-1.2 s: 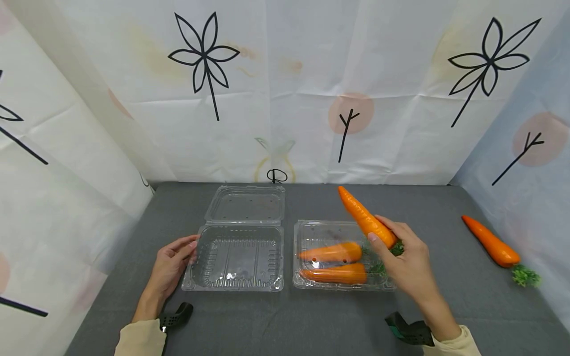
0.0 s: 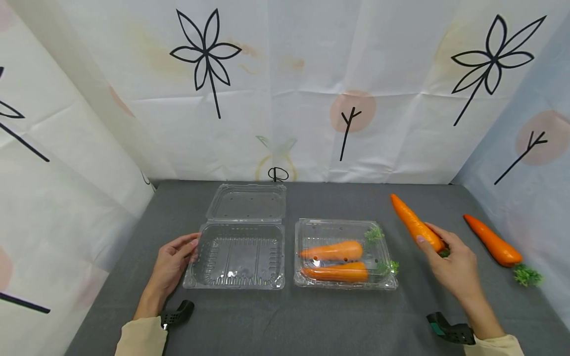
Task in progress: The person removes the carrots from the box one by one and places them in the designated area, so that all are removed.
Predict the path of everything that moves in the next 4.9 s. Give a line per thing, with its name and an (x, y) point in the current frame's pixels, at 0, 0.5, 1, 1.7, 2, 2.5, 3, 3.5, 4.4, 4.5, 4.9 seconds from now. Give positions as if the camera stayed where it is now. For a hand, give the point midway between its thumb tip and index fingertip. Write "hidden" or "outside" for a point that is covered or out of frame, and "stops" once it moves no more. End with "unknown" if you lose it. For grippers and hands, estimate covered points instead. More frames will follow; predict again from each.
orange toy carrot with green leaves: (419, 228) (436, 233) (452, 238) (458, 239) stops
left hand: (196, 240) (196, 240) (196, 240) (196, 240) (196, 240) (196, 240) (196, 240) (196, 239) (190, 243) (187, 243) (182, 237)
right hand: (423, 232) (439, 237) (454, 241) (463, 240) (464, 238) (465, 238) (468, 236) (463, 230) (427, 238) (422, 240) (407, 247)

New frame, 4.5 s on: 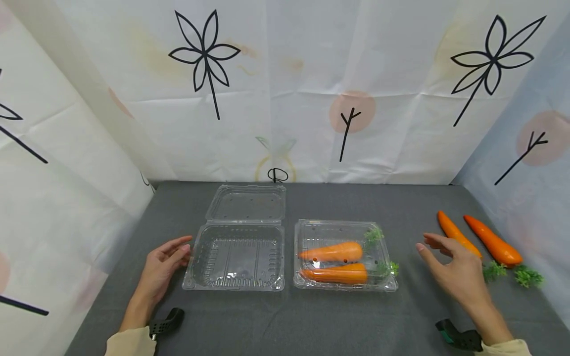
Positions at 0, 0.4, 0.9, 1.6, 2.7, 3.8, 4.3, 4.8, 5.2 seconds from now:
left hand: (186, 244) (181, 238) (236, 246) (312, 300) (309, 295) (305, 281) stops
right hand: (422, 241) (406, 248) (393, 263) (390, 285) (390, 295) (390, 292) stops

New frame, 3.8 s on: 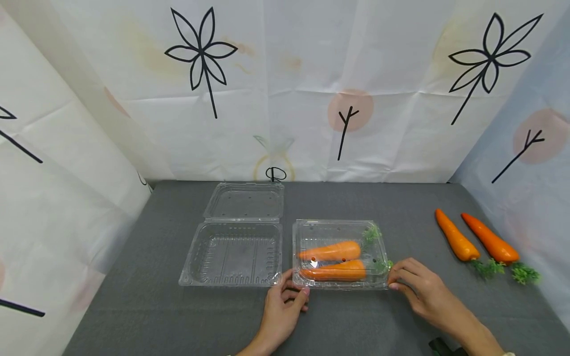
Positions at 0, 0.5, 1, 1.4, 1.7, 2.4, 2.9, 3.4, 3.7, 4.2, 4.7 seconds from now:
clear plastic clamshell box: (341, 254) (341, 254) (341, 254) (341, 253) (341, 253) (341, 252) (342, 249) (341, 244) stops
right hand: (388, 291) (389, 289) (389, 288) (389, 289) (389, 289) (398, 269) (395, 221) (386, 188) (378, 181) (373, 187) (369, 195)

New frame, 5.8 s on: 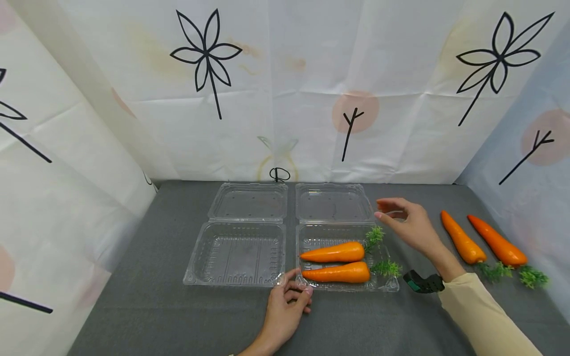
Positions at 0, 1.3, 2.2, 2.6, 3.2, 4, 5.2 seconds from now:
orange toy carrot with green leaves: (342, 273) (341, 273) (341, 271) (341, 272) (340, 271) (338, 267) (366, 243)
right hand: (378, 211) (350, 272) (345, 272) (342, 272) (338, 273) (337, 269) (368, 248)

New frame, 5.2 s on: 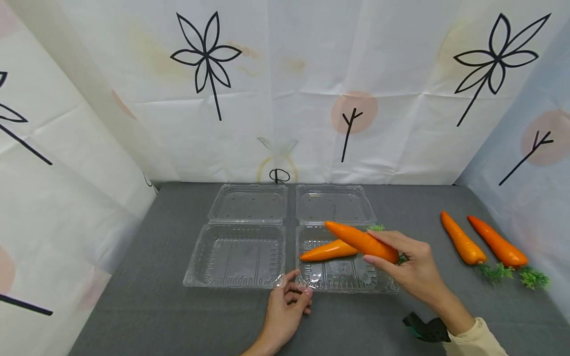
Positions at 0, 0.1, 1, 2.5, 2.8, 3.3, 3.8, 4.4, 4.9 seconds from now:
orange toy carrot with green leaves: (366, 243) (373, 241) (427, 231) (434, 236) (432, 236) (438, 240) stops
right hand: (368, 248) (374, 247) (427, 232) (436, 239) (437, 238) (439, 235) (423, 227) (369, 234) (345, 244)

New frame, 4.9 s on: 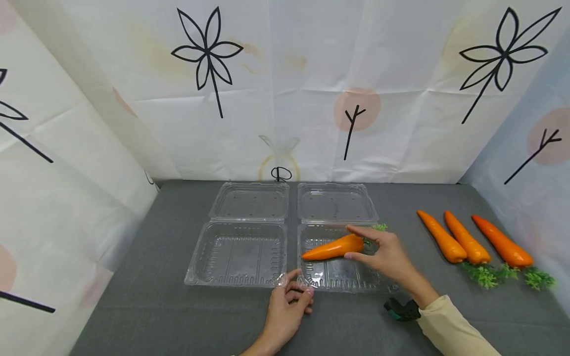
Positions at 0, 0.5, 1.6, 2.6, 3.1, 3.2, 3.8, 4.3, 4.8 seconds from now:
orange toy carrot with green leaves: (338, 248) (338, 249) (339, 259) (354, 232) (387, 218) (394, 217) (418, 222) (412, 232) (411, 235)
right hand: (347, 244) (341, 250) (339, 262) (354, 237) (387, 225) (396, 222) (417, 222) (411, 231) (409, 234)

